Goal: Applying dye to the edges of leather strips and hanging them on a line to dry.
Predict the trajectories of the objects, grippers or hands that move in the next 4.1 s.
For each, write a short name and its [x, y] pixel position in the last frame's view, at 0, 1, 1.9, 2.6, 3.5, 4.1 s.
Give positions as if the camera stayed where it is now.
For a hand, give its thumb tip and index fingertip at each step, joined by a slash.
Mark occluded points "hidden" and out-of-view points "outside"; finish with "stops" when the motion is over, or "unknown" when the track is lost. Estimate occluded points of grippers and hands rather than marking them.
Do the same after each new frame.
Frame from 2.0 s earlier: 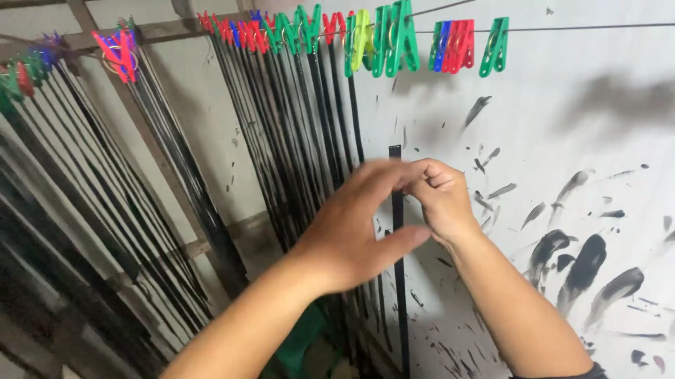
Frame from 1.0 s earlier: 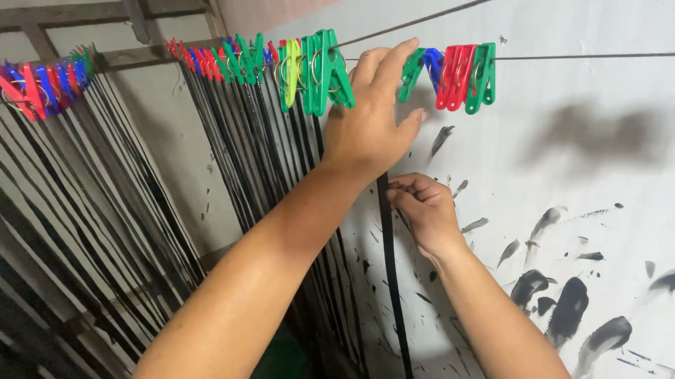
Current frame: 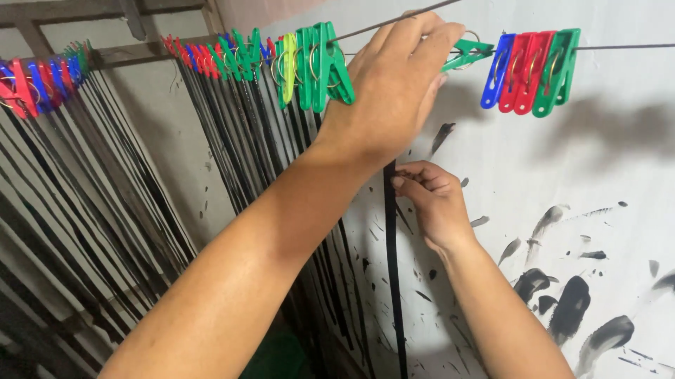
thin black leather strip: [393, 268] [423, 247] [424, 236] [419, 226] [356, 201] [336, 189]
green clothespin: [467, 55] hidden [422, 71] [419, 46] [320, 44] [303, 44]
left hand: [427, 79]/[460, 36] [401, 43]/[419, 52] [393, 58]/[413, 59] [413, 30]/[401, 42] [315, 36]/[289, 28] [291, 29]/[276, 29]
right hand: [396, 183]/[394, 172] [427, 145]/[422, 132] [419, 129]/[417, 115] [415, 119]/[409, 103] [365, 151]/[345, 150] [350, 166]/[335, 165]

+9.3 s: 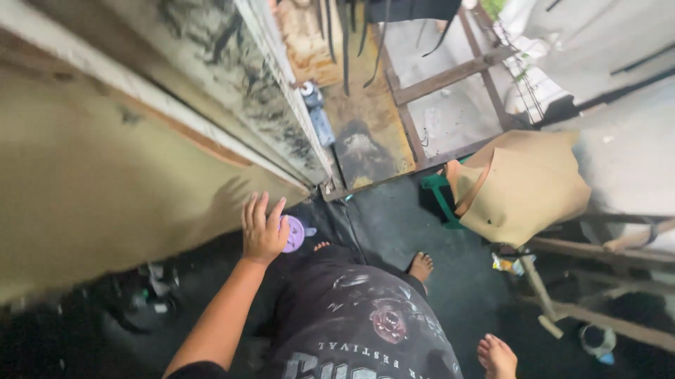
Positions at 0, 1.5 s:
right hand: [486, 333]/[487, 334] outside

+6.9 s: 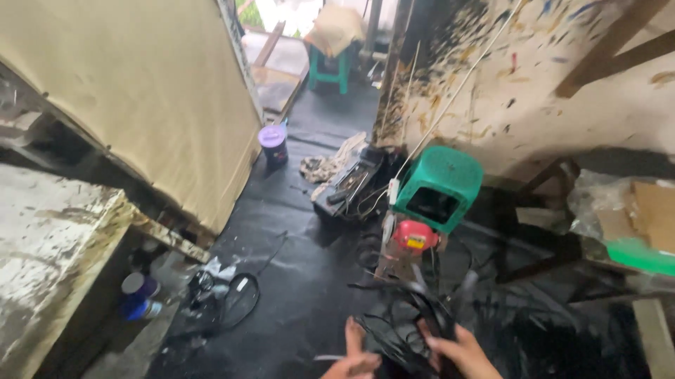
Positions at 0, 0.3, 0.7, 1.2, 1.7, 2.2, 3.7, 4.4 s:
bundle of black leather strips: [411, 337] [360, 247] [315, 150] [293, 51] outside outside outside [334, 11]
left hand: [371, 377]/[377, 355] [371, 294]/[365, 287] [326, 196]/[334, 187] [259, 130]/[265, 130] [273, 36]/[278, 32] outside outside/[328, 0] [328, 27]/[322, 34]
right hand: [426, 339]/[420, 325] [354, 252]/[357, 266] [293, 126]/[296, 136] outside outside outside outside [326, 20]/[329, 25]

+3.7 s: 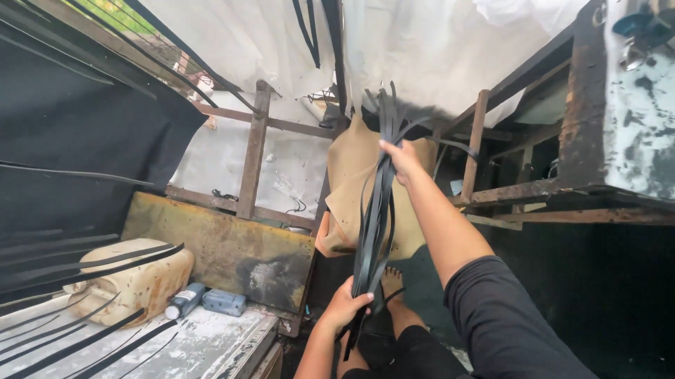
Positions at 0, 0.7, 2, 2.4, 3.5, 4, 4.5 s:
bundle of black leather strips: [378, 205] [376, 201] [392, 190] stops
black leather strip: hidden hidden [421, 307] [479, 312] outside outside outside
left hand: [373, 292]/[372, 279] [372, 287]/[358, 275] [431, 280]/[451, 275] [517, 338]/[549, 318] outside outside outside
right hand: [380, 142]/[383, 140] [361, 227]/[367, 222] [428, 358]/[429, 361] [498, 343]/[491, 325] outside outside outside

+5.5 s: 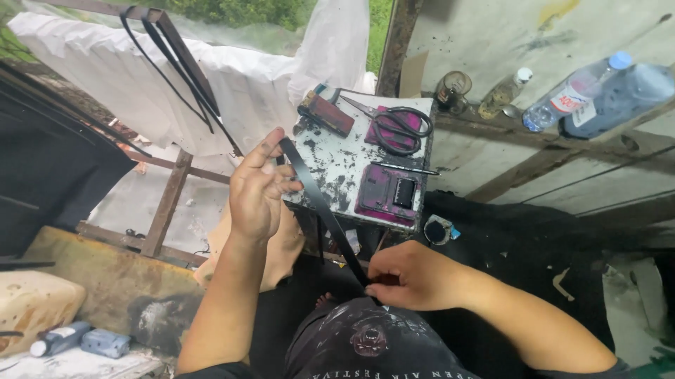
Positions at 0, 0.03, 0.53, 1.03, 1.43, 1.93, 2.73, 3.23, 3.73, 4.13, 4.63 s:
black leather strip: [322, 208] [321, 209] [301, 205] [294, 215] [315, 204] [338, 203] [344, 207] [335, 208] [330, 215] [335, 216] [323, 215]
black-handled scissors: [387, 123] [387, 123] [386, 121] [391, 121] [417, 180] [367, 256] [377, 259] [373, 264] [369, 265] stops
left hand: [277, 167]/[275, 135] [272, 168]/[274, 136] [272, 187]/[253, 156] [275, 203]/[249, 161] [307, 199]/[280, 144] [331, 204]/[308, 154] [339, 217]/[323, 170] [326, 209]/[309, 175] [328, 223]/[307, 182] [332, 227]/[318, 190] [322, 225]/[295, 179]
right hand: [373, 282]/[365, 282] [371, 283]/[365, 284] [409, 134]/[410, 119] [409, 137]/[414, 119] [397, 202]/[401, 200] [353, 272]/[352, 257] [358, 267]/[366, 266] [354, 274]/[351, 263] [351, 272]/[354, 275] [353, 269]/[355, 272] [347, 275]/[353, 273]

